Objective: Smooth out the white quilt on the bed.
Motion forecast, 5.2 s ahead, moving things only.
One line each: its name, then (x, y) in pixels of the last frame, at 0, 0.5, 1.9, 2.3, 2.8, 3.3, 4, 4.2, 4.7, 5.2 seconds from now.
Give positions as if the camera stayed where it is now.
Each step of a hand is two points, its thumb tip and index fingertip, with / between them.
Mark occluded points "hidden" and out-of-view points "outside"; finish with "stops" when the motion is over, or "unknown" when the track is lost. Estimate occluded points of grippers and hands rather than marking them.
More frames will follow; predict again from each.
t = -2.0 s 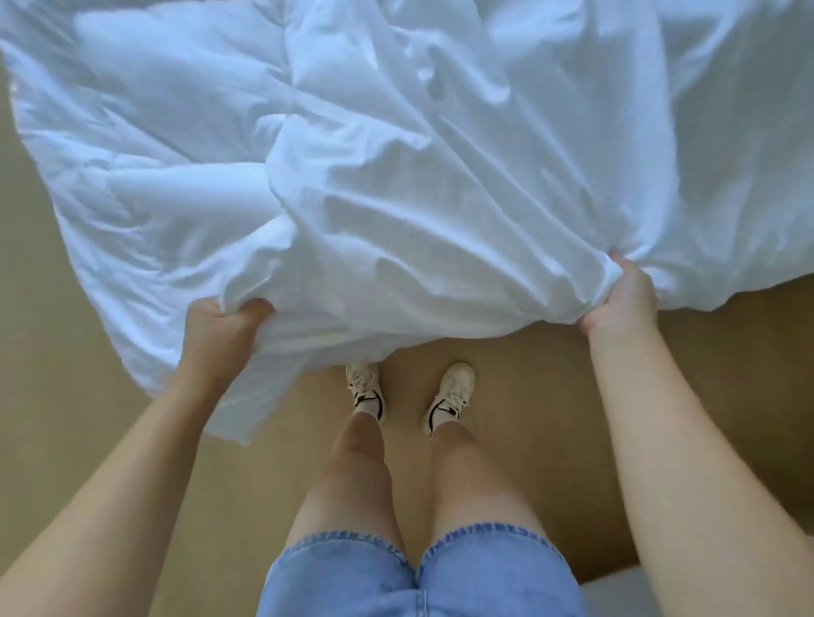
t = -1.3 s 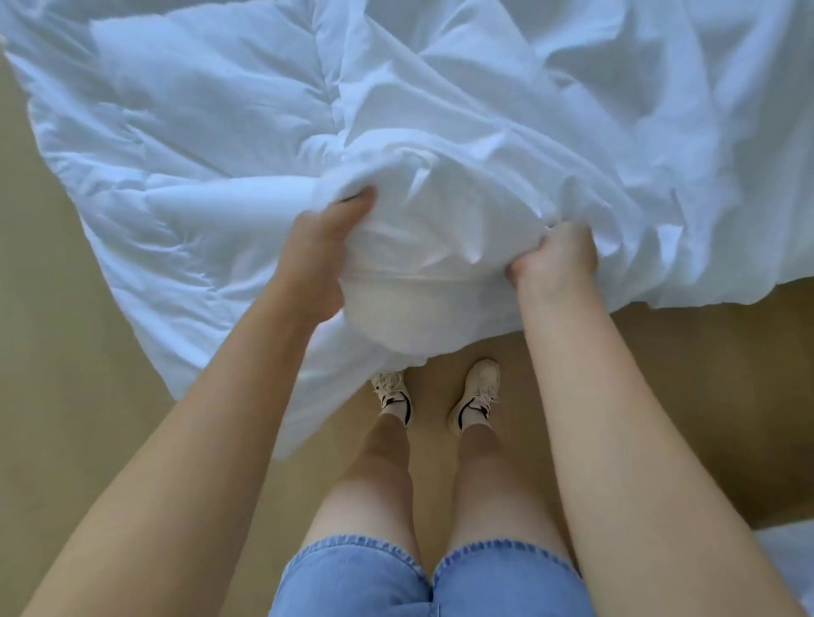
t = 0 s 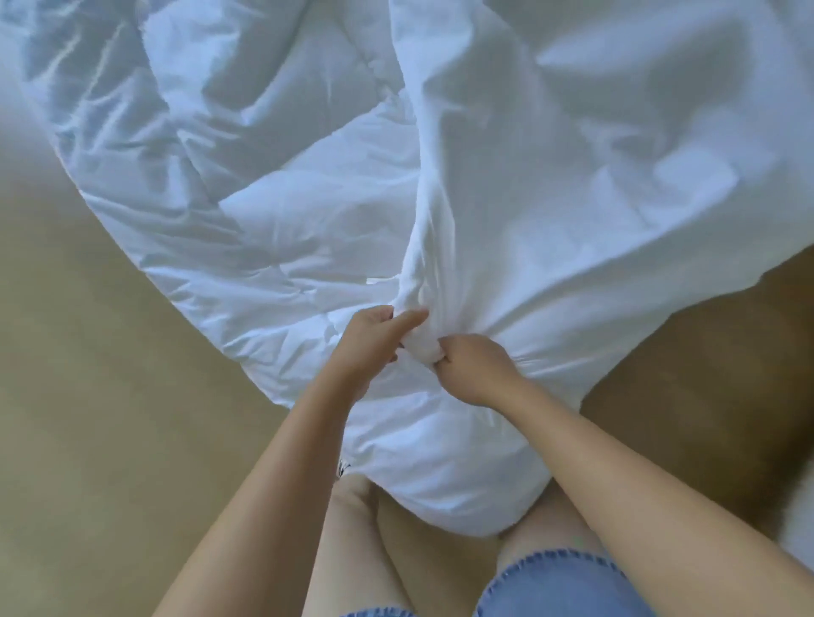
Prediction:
white duvet cover: (585, 178) (602, 189) outside stops
white quilt: (267, 229) (267, 229) outside outside (362, 71) (379, 85) (433, 31) (435, 5) outside outside
left hand: (421, 312)/(418, 329) (463, 206)/(471, 203) outside outside outside outside/(302, 7) outside outside outside outside
right hand: (436, 352)/(433, 365) (402, 270)/(436, 238) outside outside outside outside outside outside outside outside

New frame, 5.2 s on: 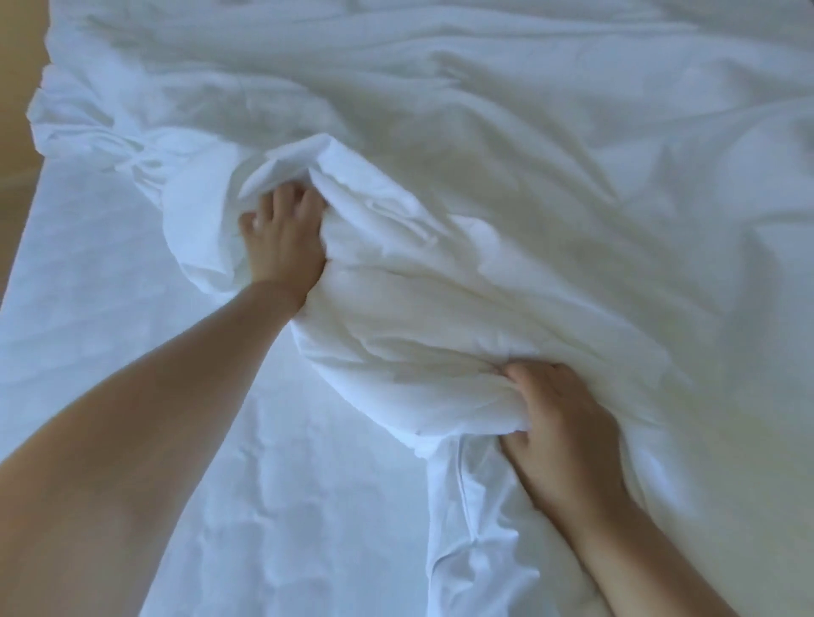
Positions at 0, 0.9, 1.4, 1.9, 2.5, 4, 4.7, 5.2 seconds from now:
white duvet cover: (547, 178) (185, 395) (183, 471) (345, 490) outside hidden outside outside
white quilt: (458, 382) outside stops
left hand: (304, 224)/(303, 201) outside/(73, 587) outside outside unknown
right hand: (523, 422)/(508, 377) outside outside/(96, 616) outside unknown

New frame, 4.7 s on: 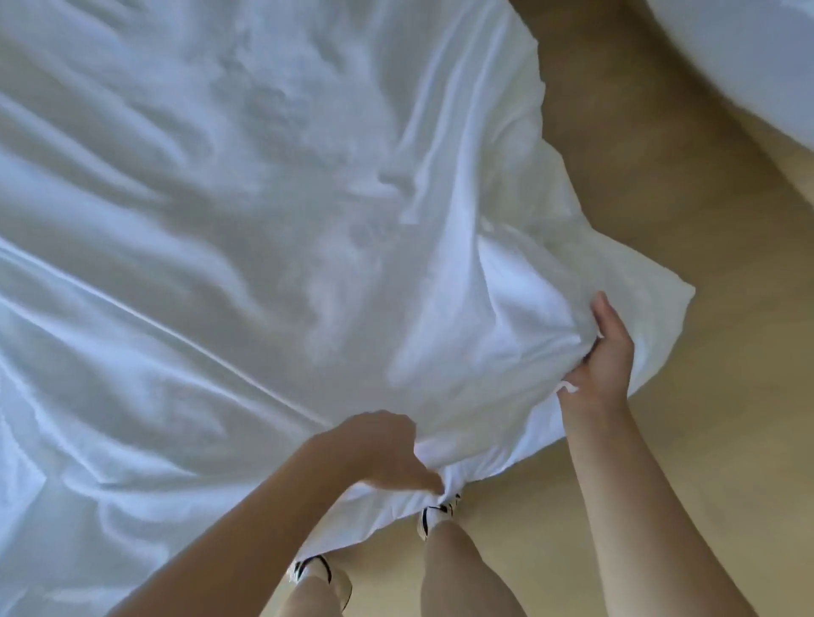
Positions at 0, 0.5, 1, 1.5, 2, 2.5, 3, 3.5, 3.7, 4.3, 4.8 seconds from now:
white duvet cover: (280, 229) (377, 224) (440, 186) (495, 204) (504, 171) (513, 150) (445, 172) (363, 140) (330, 156) (342, 70) (366, 19)
left hand: (441, 484)/(416, 450) (566, 418)/(558, 391) (586, 391)/(585, 393) (686, 361)/(665, 359) (558, 293)/(586, 246) (426, 151)/(418, 151) (564, 278)/(579, 221) (372, 192)/(376, 165) (412, 210)/(403, 165) (450, 88)/(447, 107) (484, 148)/(492, 146)
right hand: (591, 295)/(562, 280) (657, 365)/(626, 347) (716, 219)/(654, 219) (702, 276)/(673, 278) (630, 255)/(618, 273) (649, 277)/(636, 284) (607, 314)/(592, 310) (484, 341)/(475, 341) (479, 274)/(494, 256) (477, 214)/(500, 198) (493, 260)/(495, 253)

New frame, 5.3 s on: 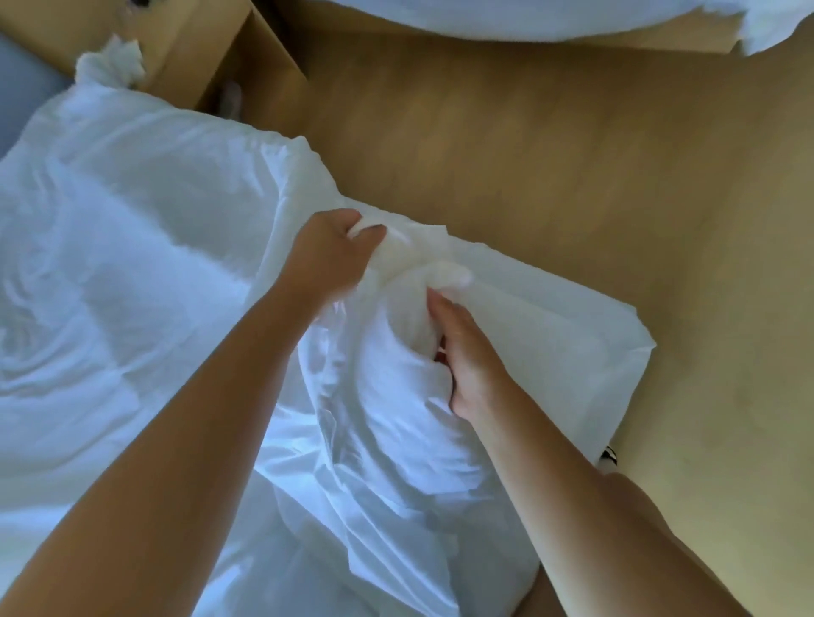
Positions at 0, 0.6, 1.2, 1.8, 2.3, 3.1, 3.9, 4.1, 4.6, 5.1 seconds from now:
white duvet cover: (203, 331) (204, 320) (196, 326) outside outside (63, 488) (184, 508) (227, 553) (249, 599) outside
left hand: (378, 223)/(360, 253) (389, 305)/(395, 318) (359, 308)/(391, 301) (103, 600)/(151, 567) (191, 506)/(241, 451) (337, 420)/(354, 395) (464, 581)/(403, 538) outside outside outside/(46, 616)
right hand: (422, 293)/(412, 300) (363, 314)/(374, 315) (361, 382)/(382, 414) (217, 569)/(212, 525) (300, 343)/(223, 326) (373, 338)/(368, 352) (480, 526)/(473, 439) outside/(520, 533) (355, 609)/(347, 574) (11, 529)/(10, 509)

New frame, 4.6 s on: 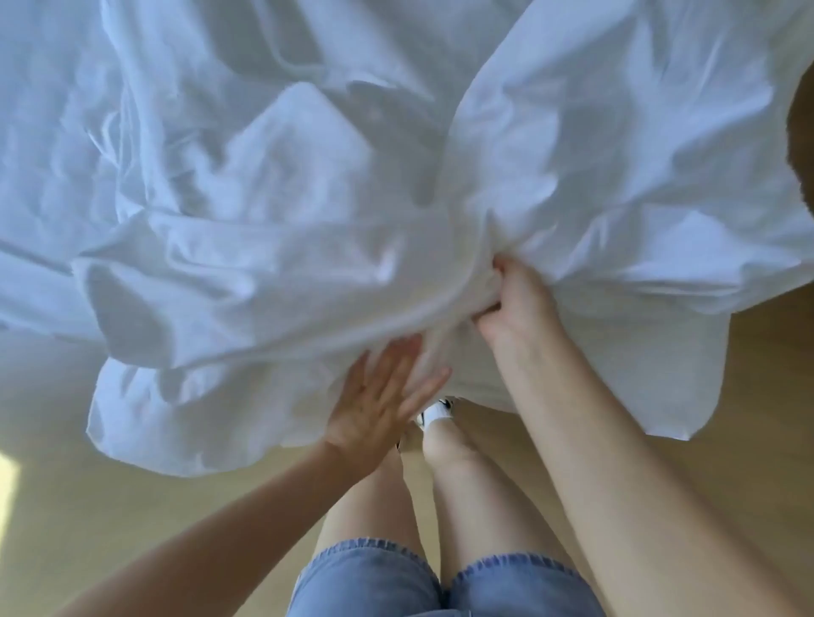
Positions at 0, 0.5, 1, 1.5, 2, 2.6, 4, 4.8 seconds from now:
white duvet cover: (420, 140) outside outside outside outside outside (604, 166) (555, 213)
white quilt: (280, 407) outside outside outside outside outside (480, 48) (480, 48)
left hand: (384, 424)/(434, 359) outside outside outside (332, 24)/outside (342, 76)/(379, 82) (423, 261)/(423, 259) (413, 326)/(420, 313)
right hand: (470, 264)/(471, 242) outside outside (368, 159)/(366, 68) (398, 61)/outside (380, 142)/(383, 119) (637, 306)/(681, 307) (591, 311)/(614, 310)

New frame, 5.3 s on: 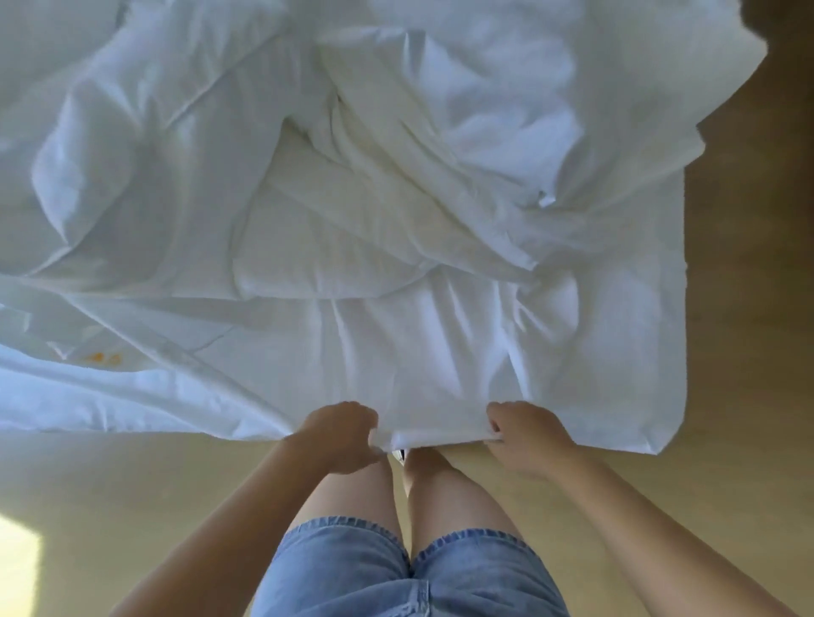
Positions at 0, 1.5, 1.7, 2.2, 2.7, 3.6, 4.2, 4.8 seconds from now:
white duvet cover: (432, 305) outside outside (546, 73) (635, 99) (809, 83) outside outside
left hand: (382, 440)/(376, 414) outside outside/(569, 4) (584, 177)/(608, 159) (644, 171)/(622, 174) (689, 257)/(690, 281) outside (782, 219)/(762, 241)
right hand: (486, 431)/(499, 433) (479, 207)/(536, 204) (527, 237)/(532, 231) (550, 322)/(606, 335) (741, 320)/(782, 295) (665, 273)/(667, 278) (713, 308)/(757, 305) (777, 306)/outside

